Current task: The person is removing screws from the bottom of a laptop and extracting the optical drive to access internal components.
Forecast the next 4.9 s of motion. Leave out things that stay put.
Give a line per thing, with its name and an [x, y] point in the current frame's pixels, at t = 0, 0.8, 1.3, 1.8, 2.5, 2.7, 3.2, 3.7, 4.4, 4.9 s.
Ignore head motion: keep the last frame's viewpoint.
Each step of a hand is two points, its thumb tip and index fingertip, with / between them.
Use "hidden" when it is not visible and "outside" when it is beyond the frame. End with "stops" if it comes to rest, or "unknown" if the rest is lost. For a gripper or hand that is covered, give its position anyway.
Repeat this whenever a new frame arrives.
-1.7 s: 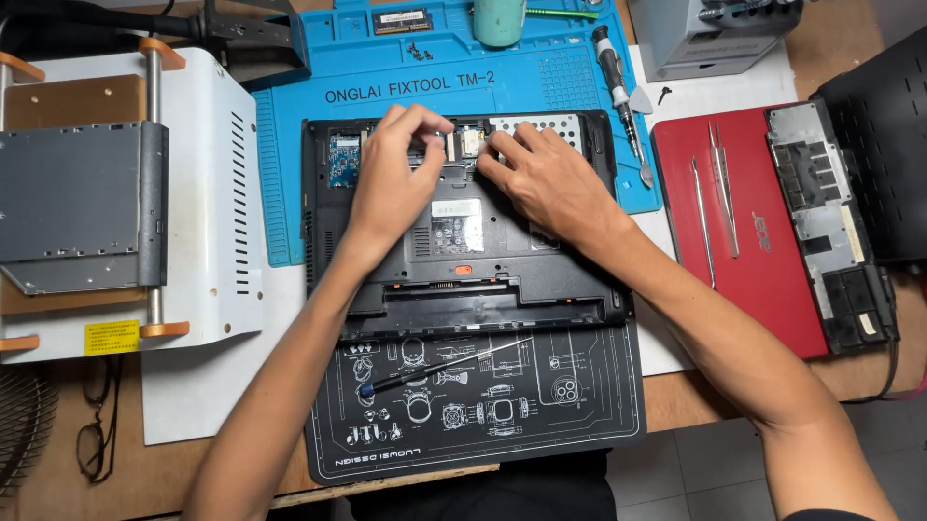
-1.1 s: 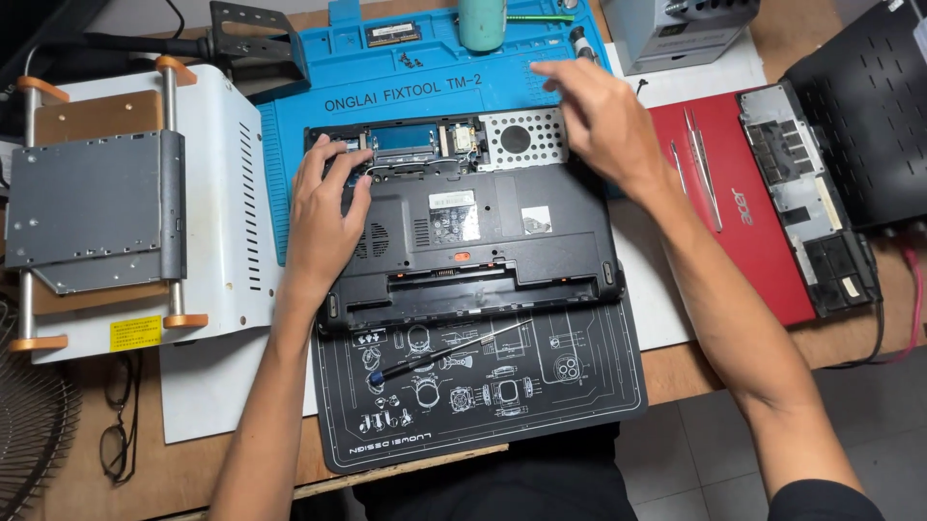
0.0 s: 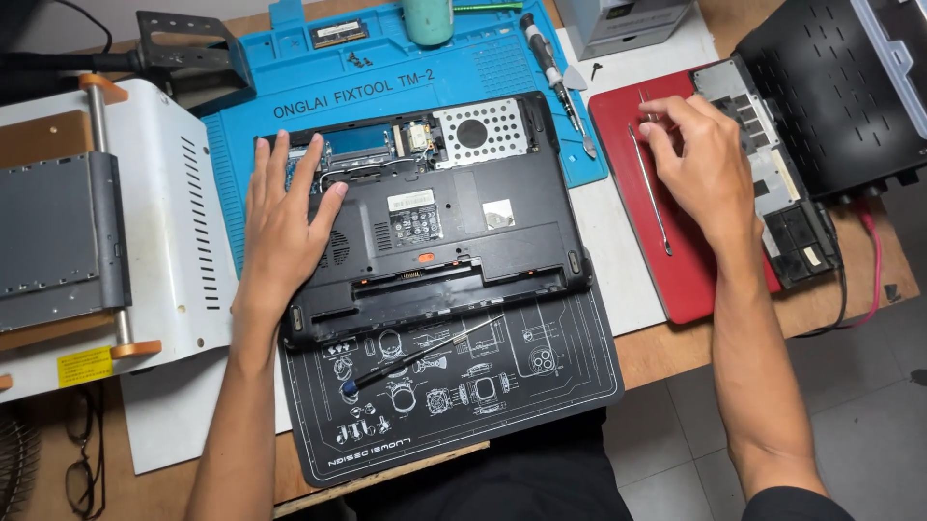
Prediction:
silver optical drive: [46, 240] [46, 240] [46, 240] [24, 241] [385, 93] [618, 93] [657, 180] [644, 186] [655, 180] [653, 182]
left hand: [338, 190]/[319, 140] [336, 187]/[314, 143] [126, 214]/[45, 187] [26, 238]/outside [291, 167]/[214, 95] [480, 181]/[472, 145] [551, 102]/[514, 96] [546, 79]/[492, 116] [551, 62]/[491, 88] [552, 58]/[491, 84]
right hand: [648, 127]/[641, 112] [579, 167]/[568, 146] [462, 218]/[444, 189] [75, 267]/[117, 237] [430, 110]/[420, 61] [662, 110]/[680, 68] [709, 174]/[706, 136] [689, 178]/[685, 142] [710, 169]/[703, 131] [710, 173]/[705, 127]

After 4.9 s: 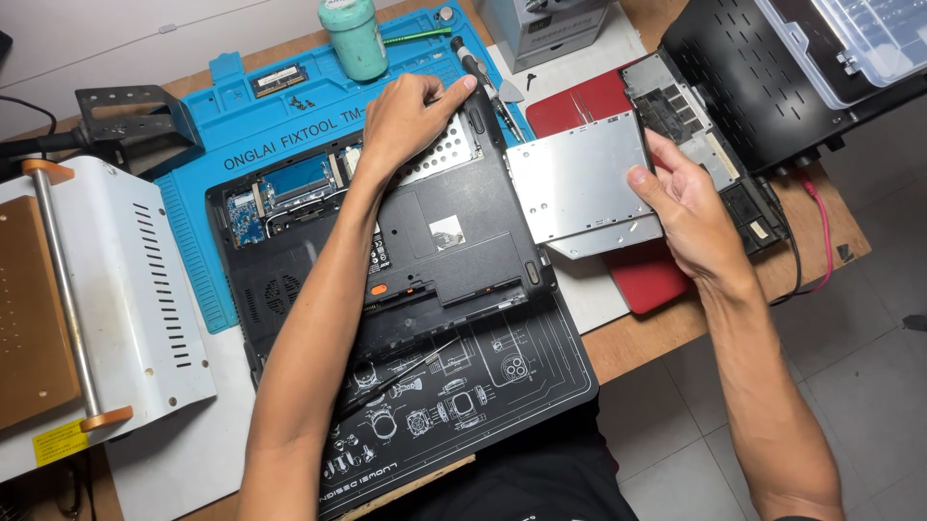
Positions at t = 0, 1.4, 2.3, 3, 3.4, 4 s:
silver optical drive: [584, 184] [558, 199] [533, 202] hidden hidden hidden
left hand: [474, 79]/[419, 112] [480, 87]/[425, 114] [479, 87]/[426, 117] [450, 84]/[400, 113] [452, 98]/[419, 85] [366, 150]/[362, 126]
right hand: [628, 171]/[624, 126] [592, 182]/[598, 160] [556, 199]/[547, 179] [499, 250]/[514, 195] [488, 254]/[503, 198] [385, 405]/[355, 394]

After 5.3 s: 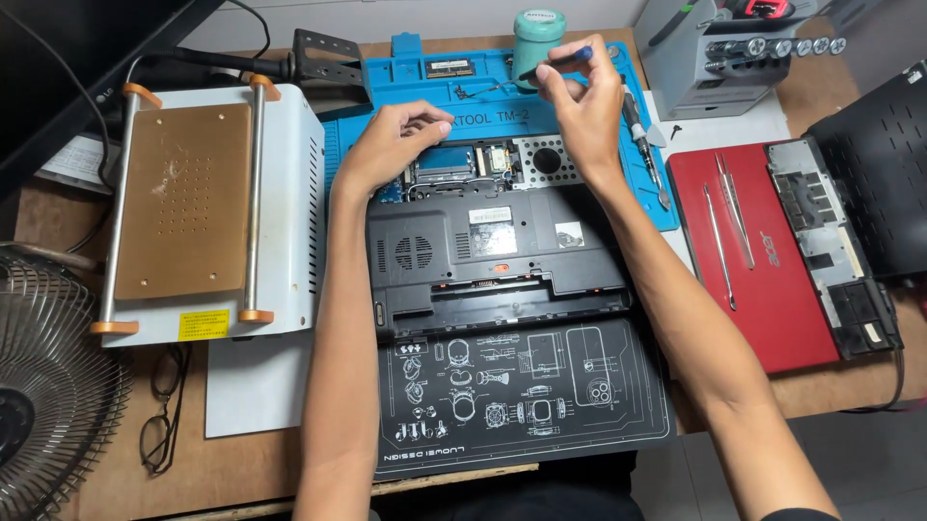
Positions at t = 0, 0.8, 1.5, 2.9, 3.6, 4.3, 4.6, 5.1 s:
black screwdriver with blue cap: [550, 65] [602, 135] [589, 176] [625, 169] [556, 176] [550, 178] [558, 173] [547, 175]
left hand: [448, 125]/[456, 125] [485, 189]/[480, 159] [464, 225]/[468, 220] [460, 214]/[440, 167] [445, 207]/[443, 179] [444, 212]/[455, 195] [447, 215]/[455, 197] [449, 218]/[455, 201]
right hand: [544, 66]/[554, 59] [626, 128]/[631, 115] [616, 165]/[619, 153] [658, 155]/[737, 123] [563, 177]/[589, 138] [552, 169]/[573, 144] [562, 159]/[592, 132] [552, 158]/[568, 138]

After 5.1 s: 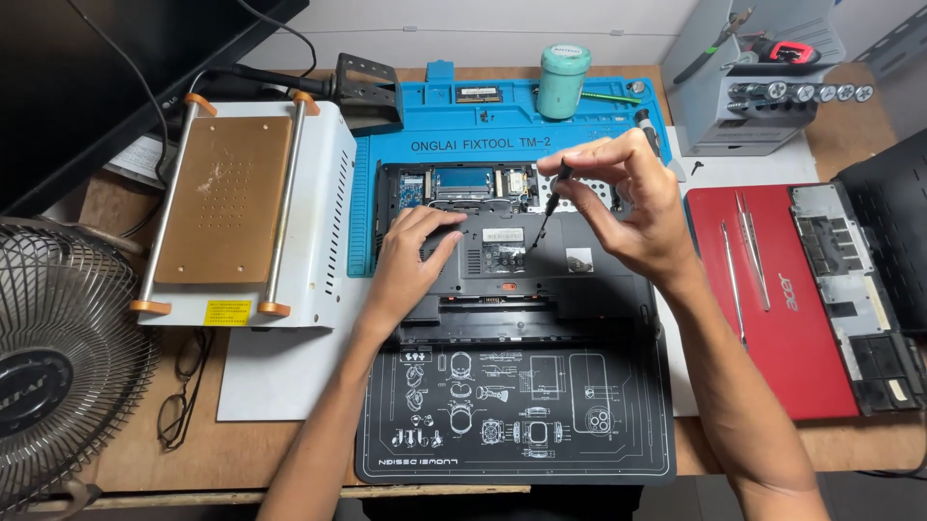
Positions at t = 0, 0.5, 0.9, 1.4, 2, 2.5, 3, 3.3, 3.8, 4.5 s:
black screwdriver with blue cap: [553, 200] [552, 210] [549, 201] [547, 188] [524, 189] [524, 192] [521, 197] [522, 198] [539, 197] [502, 134]
left hand: [459, 234]/[467, 218] [460, 238]/[469, 220] [461, 239]/[470, 221] [463, 243]/[471, 234] [466, 249]/[460, 248] [473, 248]/[456, 236] [468, 242]/[464, 230] [463, 240]/[466, 234] [450, 228]/[459, 228] [457, 232]/[443, 245]
right hand: [555, 184]/[571, 167] [554, 196]/[576, 173] [550, 197]/[570, 164] [549, 184]/[584, 138] [540, 186]/[584, 152] [540, 190]/[583, 155] [544, 193]/[604, 161] [545, 193]/[604, 161] [562, 185]/[649, 164] [512, 132]/[571, 98]

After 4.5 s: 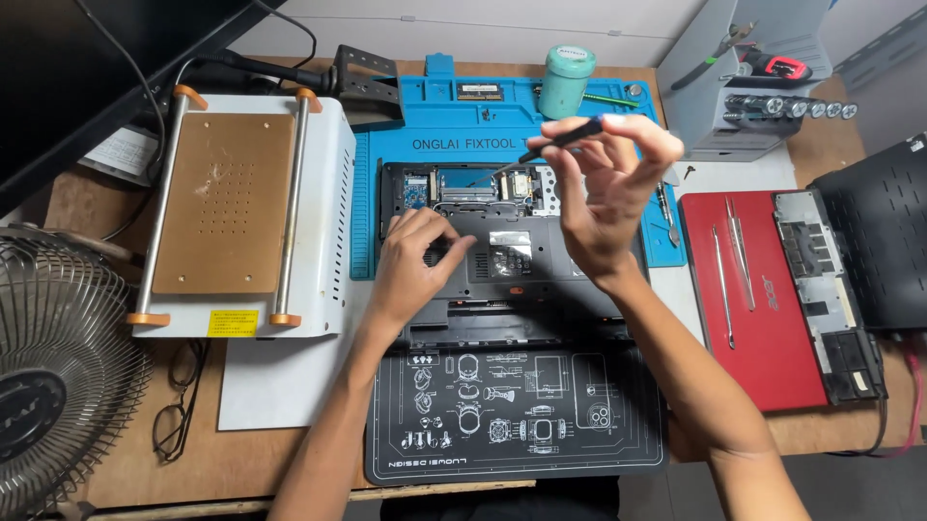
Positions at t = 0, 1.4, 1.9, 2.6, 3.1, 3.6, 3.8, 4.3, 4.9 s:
black screwdriver with blue cap: [539, 151] [435, 106] [440, 111] [445, 113] [448, 105] [449, 104] [452, 105] [440, 111] [441, 114]
left hand: [472, 237]/[456, 250] [481, 259]/[472, 243] [492, 257]/[482, 238] [486, 222]/[484, 223] [479, 214]/[485, 215] stops
right hand: [547, 147]/[615, 121] [435, 92]/[439, 60] [425, 90]/[445, 63] [431, 91]/[451, 65] [451, 75]/[460, 59] [441, 81]/[464, 56] [447, 79]/[472, 56] [435, 89]/[445, 61] [432, 96]/[453, 41]

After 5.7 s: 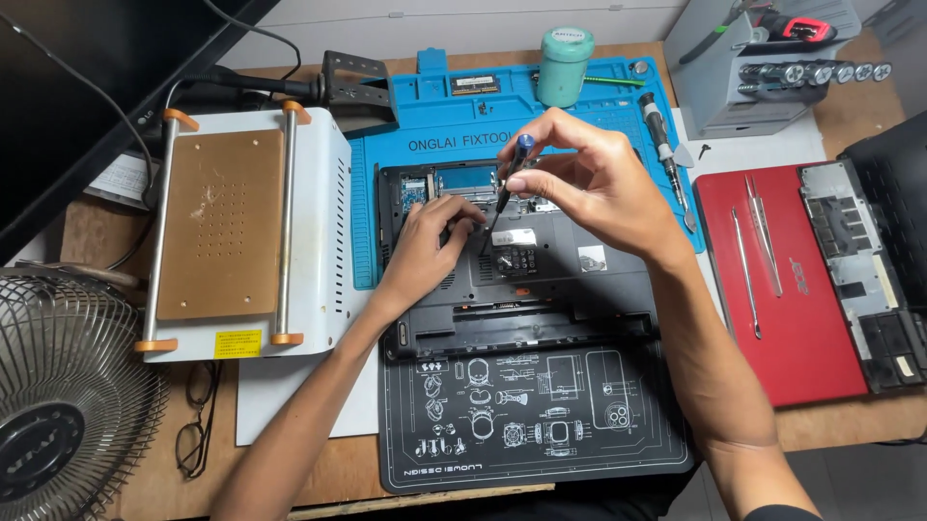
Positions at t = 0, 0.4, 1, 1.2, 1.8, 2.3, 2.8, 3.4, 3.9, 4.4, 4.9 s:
black screwdriver with blue cap: [505, 192] [535, 172] [512, 202] [513, 198] [541, 153] [536, 158] [541, 158] [529, 165] [519, 175] [526, 162] [553, 123]
left hand: [467, 218]/[482, 226] [469, 219]/[482, 225] [472, 218]/[485, 220] [472, 219]/[488, 221] [485, 229]/[485, 216] [486, 221]/[492, 212] [482, 223]/[490, 218] [483, 223]/[492, 219] [483, 223]/[490, 221] [484, 225]/[488, 200] [486, 230]/[484, 190]
right hand: [508, 180]/[510, 162] [555, 154]/[575, 130] [520, 186]/[515, 164] [524, 183]/[517, 159] [558, 136]/[559, 103] [556, 140]/[556, 111] [557, 141]/[558, 108] [548, 149]/[544, 118] [528, 171]/[534, 134] [539, 150]/[542, 113] [572, 100]/[627, 47]

